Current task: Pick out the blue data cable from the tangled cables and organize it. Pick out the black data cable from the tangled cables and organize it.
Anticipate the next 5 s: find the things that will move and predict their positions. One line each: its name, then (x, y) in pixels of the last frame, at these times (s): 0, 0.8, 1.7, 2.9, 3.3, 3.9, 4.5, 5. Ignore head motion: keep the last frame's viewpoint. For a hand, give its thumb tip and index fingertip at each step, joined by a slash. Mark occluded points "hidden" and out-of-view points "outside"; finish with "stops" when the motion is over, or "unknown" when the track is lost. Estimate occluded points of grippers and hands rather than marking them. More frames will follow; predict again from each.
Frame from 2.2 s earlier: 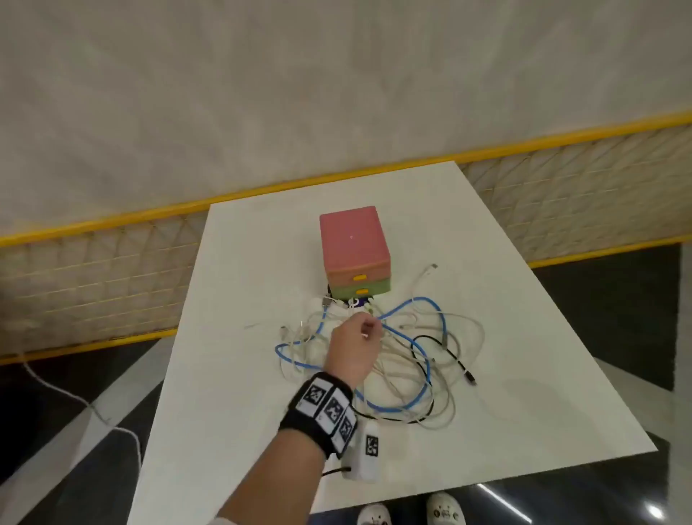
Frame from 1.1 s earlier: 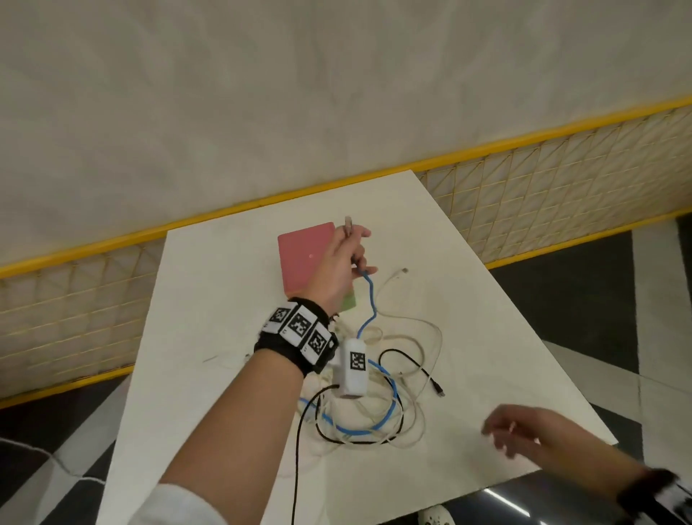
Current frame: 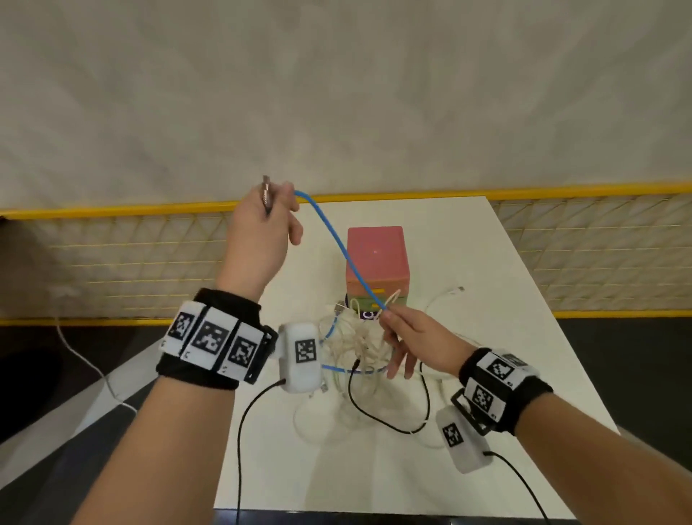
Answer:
blue data cable: (362, 281) (356, 264) (332, 297) (243, 329) (244, 332) (288, 330) (292, 328) (298, 338)
black data cable: (395, 428) (395, 428) (395, 428) (374, 408) (360, 375) (340, 329) (330, 276) (276, 247)
left hand: (285, 184)/(295, 202) (311, 232)/(315, 225) (337, 240)/(325, 251) (310, 316)/(317, 312) (329, 299)/(344, 316) (320, 234)/(317, 241) (294, 250)/(296, 236) (268, 282)/(258, 264)
right hand: (381, 313)/(385, 332) (380, 299)/(381, 313) (364, 280)/(364, 296) (347, 364)/(353, 365) (343, 341)/(357, 334) (387, 349)/(393, 372) (396, 335)/(396, 356) (345, 287)/(338, 282)

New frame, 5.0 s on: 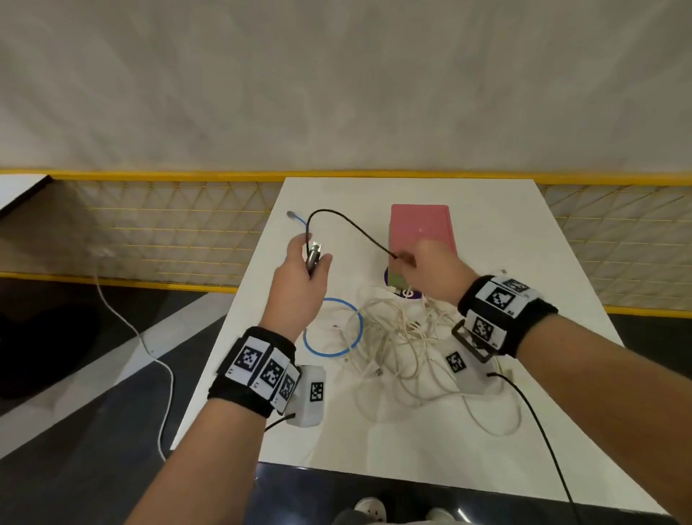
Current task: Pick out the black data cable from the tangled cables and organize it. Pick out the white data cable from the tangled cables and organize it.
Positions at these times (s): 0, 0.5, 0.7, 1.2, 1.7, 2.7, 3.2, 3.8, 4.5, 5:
blue data cable: (351, 308) (335, 308) (333, 302) (342, 295) (298, 281) (352, 301) (302, 278) (305, 278) (354, 310) (332, 306)
black data cable: (341, 215) (283, 261) (285, 265) (290, 261) (309, 278) (330, 290) hidden hidden (335, 294) (304, 299)
white data cable: hidden (362, 352) (361, 353) (371, 331) (383, 326) (368, 255) (413, 307) (407, 278) (391, 253) (343, 210)
left hand: (326, 251)/(314, 233) (316, 278)/(320, 289) (321, 283)/(324, 296) (307, 279)/(319, 280) (369, 262)/(370, 274) (326, 196)/(328, 225) (394, 268)/(387, 279) (391, 261)/(388, 267) (347, 205)/(337, 215) (293, 245)/(281, 242)
right hand: (399, 262)/(390, 256) (367, 345)/(355, 353) (365, 343)/(356, 348) (378, 319)/(364, 321) (364, 289)/(359, 298) (399, 292)/(410, 312) (400, 273)/(399, 289) (408, 282)/(410, 300) (433, 295)/(432, 312) (402, 226)/(382, 222)

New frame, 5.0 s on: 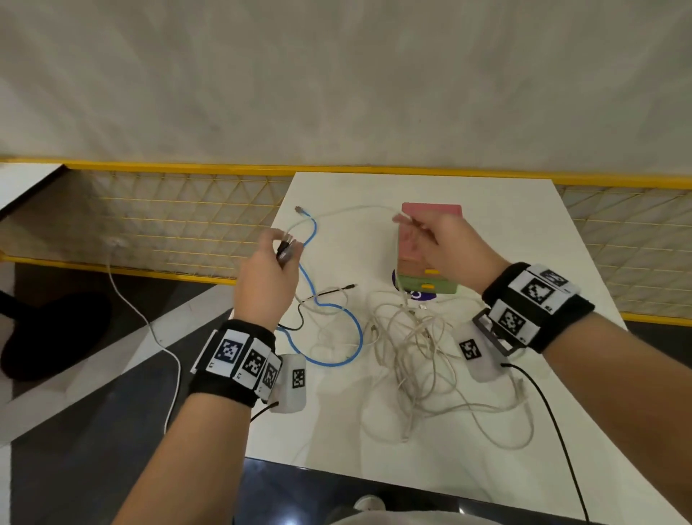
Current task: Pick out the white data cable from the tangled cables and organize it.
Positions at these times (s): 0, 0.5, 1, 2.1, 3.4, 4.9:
blue data cable: (337, 307) (344, 309) (351, 314) (356, 319) (308, 272) (353, 304)
black data cable: (308, 300) (330, 287) (337, 286) (335, 304) hidden (341, 288)
white data cable: (351, 209) (337, 261) (349, 262) (366, 268) hidden hidden
white data cable: (416, 357) (416, 357) (377, 363) (398, 328) (435, 330) (330, 237)
left hand: (299, 244)/(288, 240) (311, 262)/(297, 240) (334, 273)/(334, 288) (365, 231)/(368, 230) (409, 266)/(416, 245) (340, 265)/(327, 242)
right hand: (413, 228)/(392, 223) (364, 355)/(374, 339) (390, 322)/(387, 325) (422, 299)/(437, 318) (412, 273)/(412, 292) (365, 297)/(356, 299)

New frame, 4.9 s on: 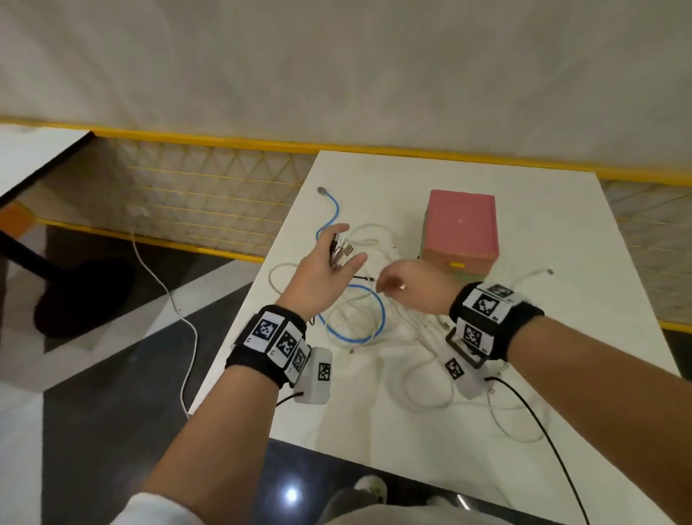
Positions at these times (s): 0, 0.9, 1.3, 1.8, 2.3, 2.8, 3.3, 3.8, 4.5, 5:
blue data cable: (374, 296) (377, 309) (380, 313) (386, 319) (383, 311) (388, 315) (387, 315) (383, 312) (382, 316) (373, 301)
black data cable: (363, 278) (360, 302) (359, 315) hidden hidden hidden hidden hidden hidden (357, 279)
white data cable: (370, 233) (377, 238) (395, 249) hidden hidden hidden hidden hidden hidden hidden
white data cable: (411, 319) (413, 329) (420, 339) (426, 310) (420, 274) (439, 255) (425, 262) (433, 263) (380, 240) (370, 233)
left hand: (363, 254)/(351, 229) (375, 246)/(376, 254) (373, 211)/(368, 257) (427, 260)/(422, 254) (398, 227)/(402, 202) (417, 239)/(419, 217) (417, 246)/(427, 194) (381, 279)/(375, 225) (427, 259)/(408, 268) (368, 239)/(347, 222)
right hand: (386, 288)/(377, 290) (392, 290)/(389, 293) (407, 294)/(401, 312) (441, 269)/(434, 286) (449, 283)/(453, 303) (462, 263)/(461, 283) (456, 260)/(454, 277) (459, 259)/(460, 276) (424, 256)/(429, 268) (422, 235)/(416, 237)

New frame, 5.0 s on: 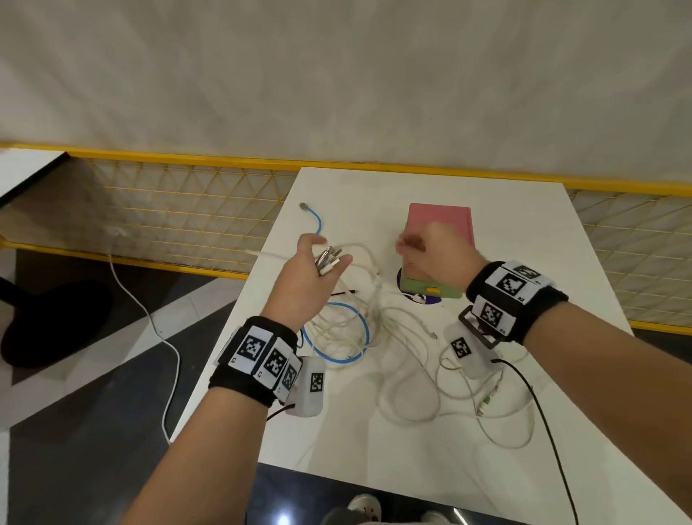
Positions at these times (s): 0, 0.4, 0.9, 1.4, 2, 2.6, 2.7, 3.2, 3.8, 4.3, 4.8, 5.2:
blue data cable: (357, 314) (360, 313) (365, 320) (377, 314) (376, 327) (373, 312) (383, 326) (376, 317) (378, 321) (379, 322) (379, 326) (378, 320)
white data cable: (351, 247) (336, 233) (363, 249) hidden hidden hidden hidden hidden hidden hidden hidden hidden
white data cable: (427, 373) (427, 373) (407, 345) hidden hidden hidden hidden hidden hidden hidden hidden hidden
left hand: (349, 253)/(328, 237) (363, 256)/(361, 262) (379, 270)/(365, 265) (373, 230)/(380, 235) (405, 239)/(405, 266) (402, 248)/(393, 246) (426, 277)/(411, 285) (404, 241)/(400, 212) (414, 245)/(409, 199) (421, 249)/(408, 251) (430, 261)/(417, 263) (404, 248)/(404, 211)
right hand: (402, 247)/(397, 250) (417, 301)/(406, 307) (420, 324)/(416, 322) (426, 259)/(429, 258) (406, 276)/(420, 266) (422, 278)/(430, 297) (422, 264)/(426, 283) (433, 271)/(438, 291) (436, 276)/(438, 296) (443, 274)/(441, 291) (438, 273)/(439, 289) (445, 292)/(441, 304)

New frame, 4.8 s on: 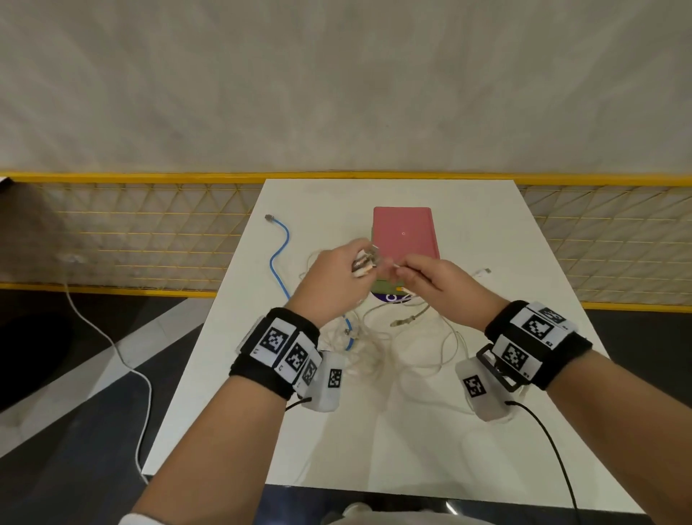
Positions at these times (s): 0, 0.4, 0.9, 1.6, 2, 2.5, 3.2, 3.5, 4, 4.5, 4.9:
blue data cable: (348, 327) (347, 321) (350, 328) (345, 321) (350, 330) (338, 318) (342, 322) (342, 322) (343, 326) (336, 315) (341, 317)
black data cable: hidden hidden hidden hidden hidden (324, 297) hidden hidden hidden (294, 328) (307, 327)
white data cable: (395, 267) (391, 269) (395, 277) (390, 287) (398, 269) (341, 225) (314, 244) (314, 243) (311, 243) (322, 260) (338, 275)
white data cable: (485, 316) (485, 316) (485, 316) (485, 316) (485, 316) (485, 316) (485, 316) (469, 345) (450, 333) (406, 306) (393, 253)
left hand: (392, 259)/(380, 263) (367, 249)/(364, 213) (365, 261)/(362, 257) (331, 245)/(332, 234) (363, 257)/(369, 246) (329, 264)/(291, 221) (328, 274)/(324, 279) (328, 275)/(324, 281) (329, 265)/(327, 285) (299, 231)/(292, 244) (325, 225)/(320, 248)
right hand: (401, 271)/(404, 286) (410, 288)/(407, 300) (430, 313)/(413, 308) (418, 305)/(404, 302) (393, 297)/(391, 301) (384, 270)/(378, 224) (365, 350)/(367, 346) (362, 355)/(368, 353) (353, 323)/(359, 323) (408, 309)/(418, 332) (413, 260)/(418, 279)

